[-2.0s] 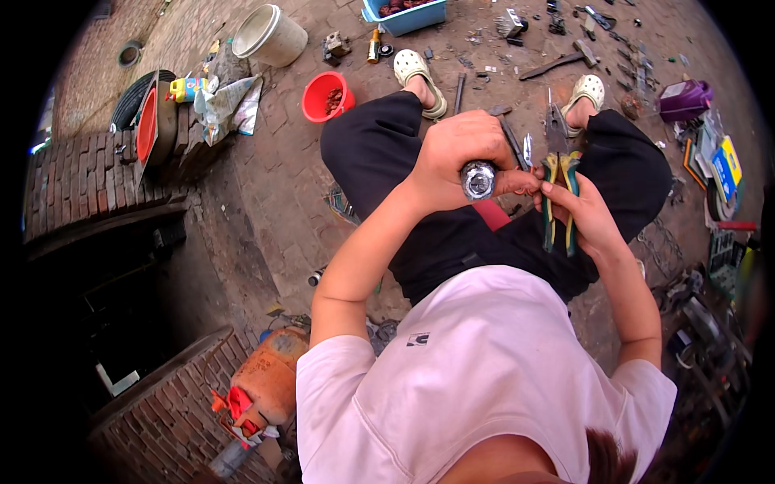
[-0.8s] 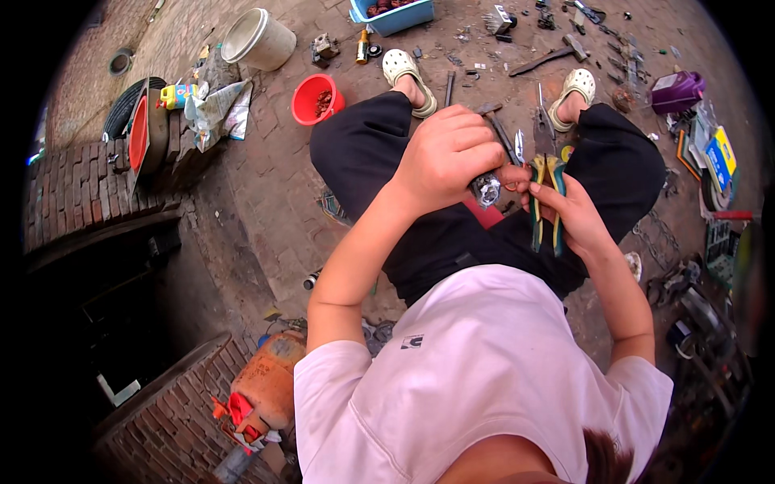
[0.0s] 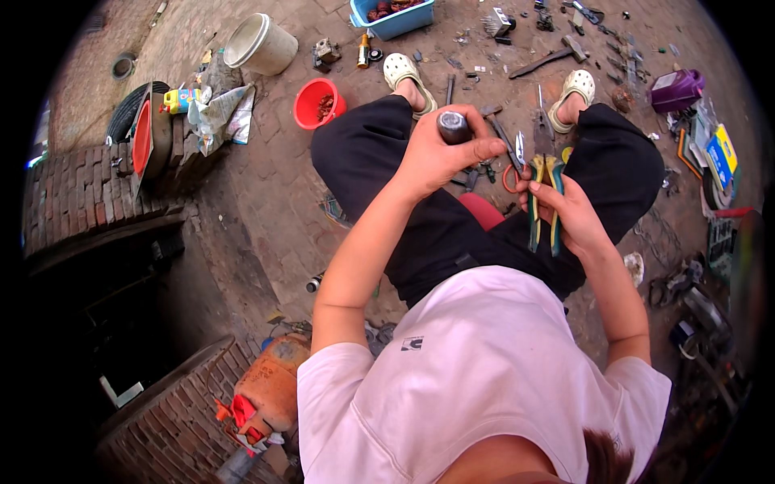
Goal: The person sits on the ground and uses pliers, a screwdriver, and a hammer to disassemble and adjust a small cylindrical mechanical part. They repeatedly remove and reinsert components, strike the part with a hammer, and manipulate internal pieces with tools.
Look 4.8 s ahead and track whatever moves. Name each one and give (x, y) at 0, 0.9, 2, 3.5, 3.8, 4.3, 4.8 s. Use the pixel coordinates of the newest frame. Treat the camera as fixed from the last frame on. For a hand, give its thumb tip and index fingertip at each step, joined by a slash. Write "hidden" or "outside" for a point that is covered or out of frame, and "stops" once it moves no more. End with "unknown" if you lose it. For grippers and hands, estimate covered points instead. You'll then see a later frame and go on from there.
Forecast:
black cylindrical part with metal end: (453, 126) (508, 96) (433, 74) hidden (445, 82) (430, 92) (434, 81)
green and yellow pliers: (545, 177) (586, 145) (495, 86) (502, 86) stops
left hand: (499, 152)/(485, 141) (504, 110)/(518, 82) (428, 81)/(432, 71) (457, 97)/(443, 87) (450, 85)/(437, 82) (455, 106)/(441, 106) (457, 103)/(442, 105)
right hand: (533, 184)/(525, 177) (540, 153)/(533, 146) (502, 126)/(512, 113) (509, 125)/(514, 129) (472, 112)/(476, 111) (437, 101)/(432, 89) (443, 94)/(436, 84)

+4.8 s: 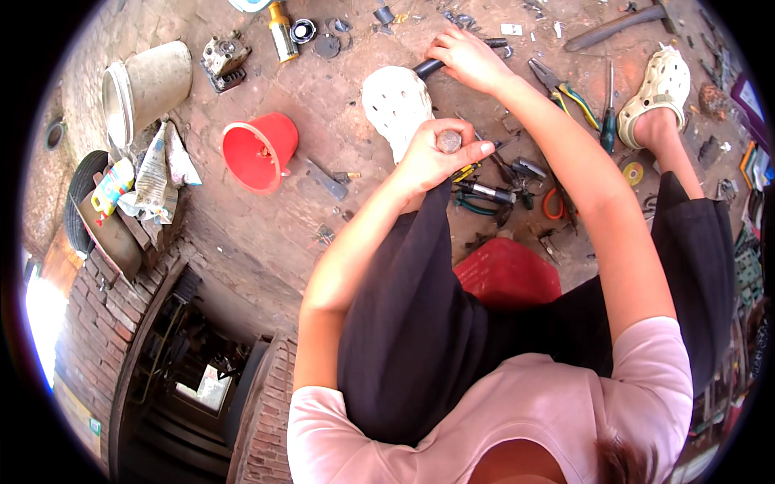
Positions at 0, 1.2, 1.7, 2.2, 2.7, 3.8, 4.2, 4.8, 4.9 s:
steel chisel: (449, 142) (427, 88) (408, 68) (414, 66) (411, 64) (425, 58) (443, 57) (288, 110) (312, 102)
rusty-headed hammer: hidden (541, 141) (531, 125) (525, 138) (531, 129) (524, 125) (659, 191) (613, 146) (593, 146)
left hand: (488, 148)/(460, 157) (440, 67)/(426, 91) (387, 45)/(379, 84) (388, 40)/(377, 81) (418, 16)/(414, 58) (494, 17)/(483, 33) (494, 15)/(481, 31) (338, 20)/(359, 55) (346, 21)/(365, 58)
right hand: (445, 66)/(430, 52) (532, 145)/(550, 140) (514, 133)/(513, 131) (529, 141)/(506, 151) (534, 124)/(521, 158) (547, 146)/(547, 181) (597, 190)/(578, 194) (616, 175)/(592, 210) (598, 178)/(578, 214)

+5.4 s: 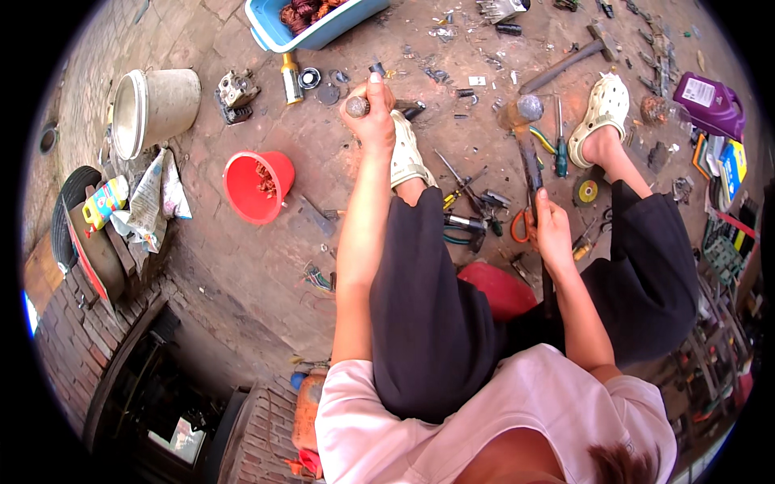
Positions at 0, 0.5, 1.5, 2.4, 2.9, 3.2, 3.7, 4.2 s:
steel chisel: (378, 105) (373, 110) (423, 91) (441, 103) (360, 122) (352, 116) (341, 121) (378, 160)
rusty-headed hammer: (530, 160) (522, 156) (546, 14) (481, 109) (527, 158) (500, 165) (501, 159) (501, 159)
left hand: (373, 74)/(378, 104) (387, 76)/(390, 106) (450, 65)/(441, 80) (460, 68)/(449, 81) (339, 88)/(355, 117) (295, 108)/(322, 129) (346, 115)/(333, 133) (339, 149)/(330, 150)
right hand: (542, 188)/(534, 224) (538, 184)/(529, 220) (580, 224)/(541, 227) (497, 147)/(506, 177) (538, 184)/(526, 219) (503, 189)/(515, 206) (467, 210)/(479, 204) (470, 332)/(465, 298)

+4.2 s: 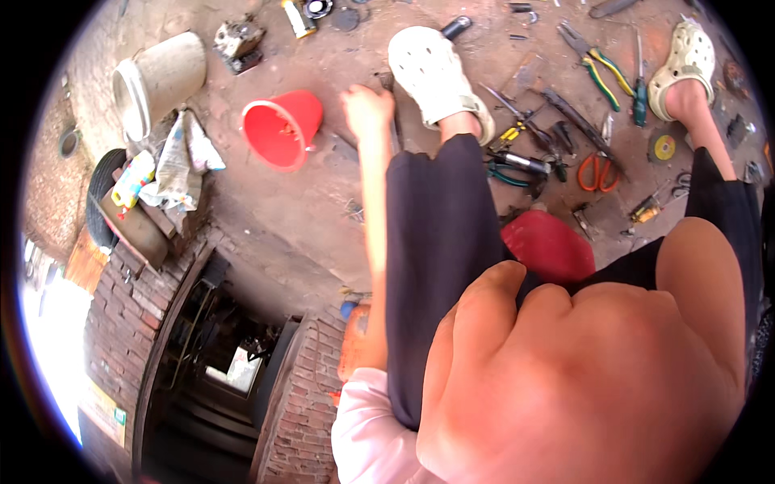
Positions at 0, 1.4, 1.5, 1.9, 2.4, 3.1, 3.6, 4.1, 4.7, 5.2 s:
black cylindrical part with metal end: (455, 28) (537, 67) (539, 71) (549, 91) (521, 64) (513, 64) (516, 63) (514, 61) (502, 58) (496, 56)
small metal ring: hidden (567, 57) (569, 61) (605, 65) (560, 12) hidden hidden hidden hidden hidden
left hand: (364, 85)/(355, 87) (538, 90)/(531, 38) (536, 94)/(530, 42) (554, 116)/(550, 57) (534, 92)/(520, 42) (539, 90)/(516, 39) (518, 82)/(516, 34) (510, 78)/(509, 33) (491, 65)/(491, 34) (507, 64)/(495, 27)
right hand: (499, 371)/(498, 336) (553, 82)/(549, 29) (555, 86)/(550, 34) (612, 100)/(578, 47) (564, 32)/outside (552, 63)/(545, 26) (551, 74)/(541, 35) (542, 72)/(531, 29) (525, 62)/(512, 21) (538, 44)/(524, 12)

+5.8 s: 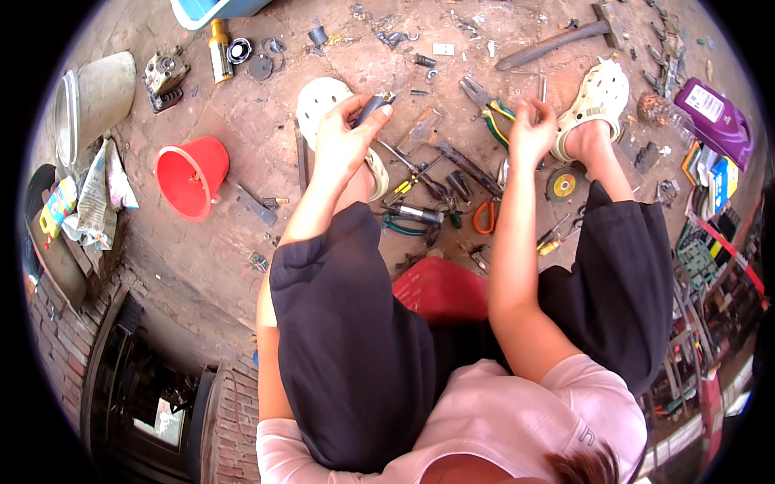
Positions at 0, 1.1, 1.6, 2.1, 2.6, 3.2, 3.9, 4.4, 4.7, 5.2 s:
black cylindrical part with metal end: (373, 109) (365, 102) (379, 87) (393, 81) stops
yellow and black screwdriver: (407, 185) (407, 185) (394, 198) (413, 158) (426, 136) (425, 135) (432, 122) (439, 126) (444, 124) (436, 128)
green-handled screwdriver: (540, 111) (530, 130) stops
left hand: (391, 112)/(380, 102) (381, 104)/(366, 94) (390, 95)/(380, 74) (389, 89)/(388, 73) stops
right hand: (522, 104)/(533, 106) (411, 176)/(426, 180) (389, 194)/(397, 200) (410, 161)/(419, 147) (421, 138)/(432, 117) (423, 130)/(429, 118) (428, 120)/(428, 114) (434, 123)/(438, 115) (434, 120)/(442, 107) (429, 123)/(437, 108)

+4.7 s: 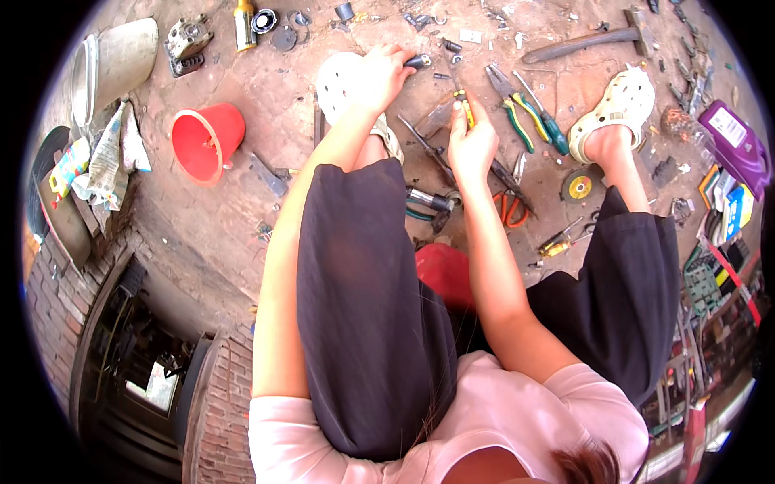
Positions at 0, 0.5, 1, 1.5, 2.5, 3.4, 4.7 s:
black cylindrical part with metal end: (418, 62) (417, 61) (417, 62) (417, 62) (416, 63) (410, 58) (423, 85)
yellow and black screwdriver: (463, 104) (452, 106) (449, 103) (455, 109) (453, 112) (479, 95) (485, 82)
left hand: (413, 69)/(412, 52) (412, 68)/(412, 52) (413, 71)/(410, 56) (414, 70)/(410, 56) (412, 70)/(408, 56) (416, 69)/(411, 49) (433, 98)/(423, 76)
right hand: (455, 105)/(465, 93) (449, 107)/(459, 94) (453, 102)/(464, 90) (449, 110)/(461, 96) (450, 114)/(460, 104) (469, 100)/(475, 99) (446, 86)/(473, 72)

